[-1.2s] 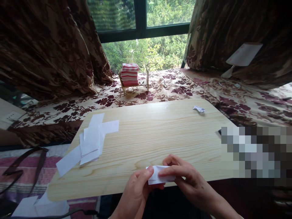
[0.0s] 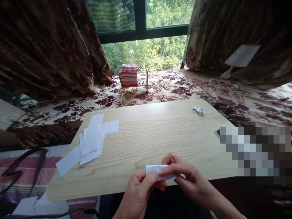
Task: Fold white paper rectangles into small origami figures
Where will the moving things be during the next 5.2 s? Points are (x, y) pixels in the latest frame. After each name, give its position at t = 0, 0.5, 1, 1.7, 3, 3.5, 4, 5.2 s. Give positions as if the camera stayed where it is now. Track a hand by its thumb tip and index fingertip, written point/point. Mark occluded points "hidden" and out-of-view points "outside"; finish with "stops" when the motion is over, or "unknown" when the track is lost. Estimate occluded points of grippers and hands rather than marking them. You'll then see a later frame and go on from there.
white paper rectangle: (160, 172) (159, 169) (161, 175) (164, 187) (162, 181) (155, 176) (156, 169) (157, 168)
left hand: (159, 171)/(165, 179) (160, 169)/(166, 182) (160, 169)/(162, 178) (157, 183)/(160, 194) (157, 182)/(156, 198) (152, 176)/(152, 193) (155, 172)/(156, 166) (156, 170)/(155, 176)
right hand: (171, 174)/(160, 179) (160, 163)/(161, 169) (161, 170)/(165, 179) (164, 180)/(169, 187) (154, 172)/(164, 183) (167, 165)/(162, 175) (161, 166)/(160, 176) (164, 164)/(162, 159)

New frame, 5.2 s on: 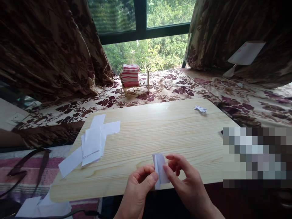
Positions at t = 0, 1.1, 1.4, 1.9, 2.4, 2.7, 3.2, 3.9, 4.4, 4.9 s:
white paper rectangle: (160, 170) (156, 172) (154, 171) (153, 171) (153, 169) (157, 169) (158, 166) (161, 171) (158, 175) (157, 174)
left hand: (159, 173)/(158, 178) (158, 171)/(156, 171) (154, 168)/(154, 168) (152, 168)/(152, 167) (154, 175)/(153, 166) (160, 182)/(154, 159) (140, 156)/(142, 156) (151, 162)/(146, 148) (147, 169)/(151, 157) (162, 195)/(162, 175)
right hand: (167, 166)/(165, 160) (159, 171)/(154, 176) (162, 181)/(153, 174) (161, 182)/(151, 172) (157, 172)/(154, 172) (158, 170)/(159, 179) (170, 169)/(172, 180) (164, 158)/(166, 163) (166, 161)/(162, 163) (165, 164)/(159, 164)

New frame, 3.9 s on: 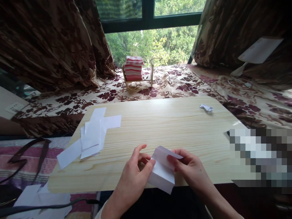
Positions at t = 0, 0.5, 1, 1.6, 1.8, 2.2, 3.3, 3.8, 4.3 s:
white paper rectangle: (163, 169) (159, 172) (157, 171) (157, 171) (159, 172) stops
left hand: (153, 159)/(148, 145) (148, 166)/(153, 154) (162, 192)/(163, 173) (157, 186)/(162, 170) (157, 185)/(162, 170) (158, 185)/(160, 171) (157, 181)/(160, 170) (155, 183)/(159, 171) (155, 182)/(161, 165)
right hand: (167, 156)/(168, 161) (168, 159)/(164, 160) (167, 162)/(161, 162) (167, 172)/(160, 170) (166, 172)/(159, 169) (167, 172)/(160, 171) (166, 175)/(160, 174) (167, 178)/(160, 174) (167, 181)/(159, 173)

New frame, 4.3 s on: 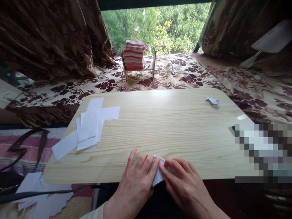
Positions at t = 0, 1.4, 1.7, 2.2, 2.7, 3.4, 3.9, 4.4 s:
white paper rectangle: (158, 168) (167, 169) stops
left hand: (154, 175)/(161, 159) (158, 182)/(163, 165) (157, 181)/(164, 165) (162, 184)/(166, 165) (162, 183)/(166, 164) (162, 182)/(164, 163) (159, 181)/(164, 164) (162, 185)/(164, 163)
right hand: (167, 175)/(158, 167) (178, 161)/(170, 162) (177, 162)/(171, 161) (180, 163)/(171, 164) (179, 164)/(170, 163) (174, 167)/(160, 156) (176, 154)/(165, 149) (177, 169)/(164, 160)

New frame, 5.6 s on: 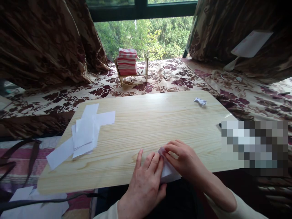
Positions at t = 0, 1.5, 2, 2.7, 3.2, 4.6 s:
white paper rectangle: (167, 168) (156, 172) (156, 172) (154, 172) (154, 173) (159, 169)
left hand: (167, 181)/(166, 158) (154, 186)/(156, 168) (151, 186)/(155, 169) (147, 186)/(152, 170) (147, 187)/(153, 170) (154, 183)/(158, 164)
right hand: (164, 151)/(162, 153) (159, 160)/(153, 158) (159, 161)/(153, 160) (157, 163)/(152, 160) (156, 162)/(151, 159) (173, 170)/(159, 159)

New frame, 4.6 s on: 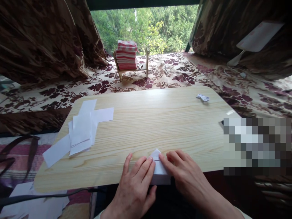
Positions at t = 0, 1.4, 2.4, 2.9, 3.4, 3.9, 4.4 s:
white paper rectangle: (159, 167) (164, 169) (166, 158) (164, 162) (160, 166) stops
left hand: (154, 181)/(158, 163) (162, 186)/(159, 158) (158, 185)/(163, 163) (159, 194)/(162, 169) (162, 194)/(163, 168) (158, 191)/(163, 167) (158, 188)/(161, 165)
right hand: (174, 168)/(159, 157) (166, 167)/(157, 155) (170, 148)/(161, 136) (165, 149)/(164, 152) (166, 167)/(161, 167) (167, 168)/(161, 165) (168, 169)/(161, 166)

